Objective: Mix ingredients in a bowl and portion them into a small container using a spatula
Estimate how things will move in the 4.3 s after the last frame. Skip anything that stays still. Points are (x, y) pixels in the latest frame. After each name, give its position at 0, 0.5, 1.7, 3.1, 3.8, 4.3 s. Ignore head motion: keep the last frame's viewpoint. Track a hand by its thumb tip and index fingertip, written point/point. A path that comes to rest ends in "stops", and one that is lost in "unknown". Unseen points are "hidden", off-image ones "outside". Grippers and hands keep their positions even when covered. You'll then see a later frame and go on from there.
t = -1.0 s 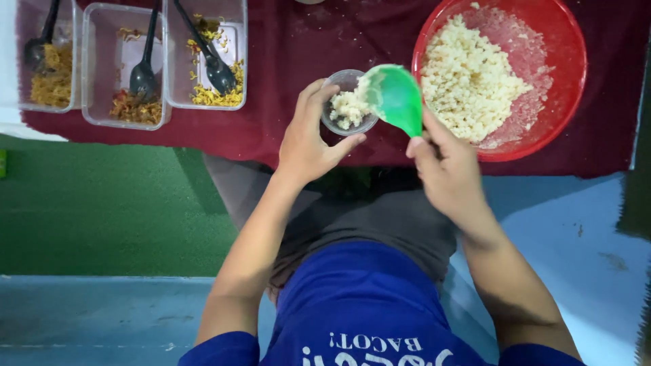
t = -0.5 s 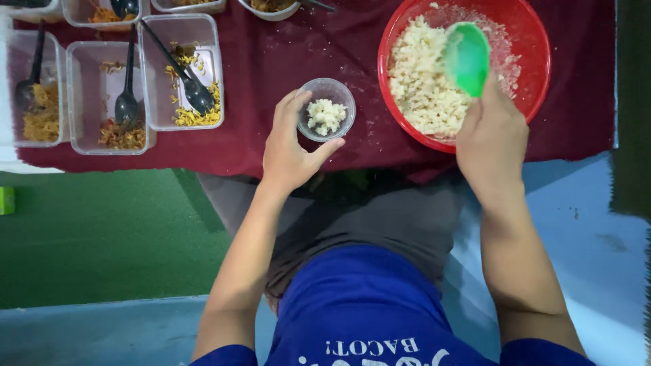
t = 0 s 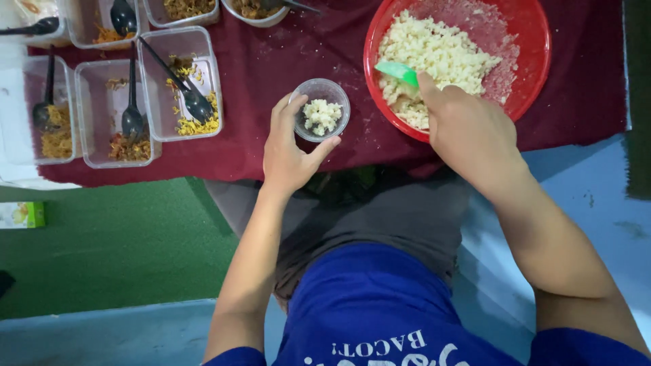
green plastic spatula: (400, 74) (418, 87) (425, 94) (321, 100) (322, 105) (328, 98)
left hand: (339, 140)/(305, 97) (335, 140)/(304, 99) (399, 137)/(394, 128) (327, 142)/(297, 107) (324, 140)/(286, 105) (327, 138)/(291, 105)
right hand: (435, 109)/(421, 84) (452, 124)/(440, 86) (450, 106)/(447, 111) (358, 120)/(339, 98) (357, 125)/(340, 102) (361, 121)/(346, 93)

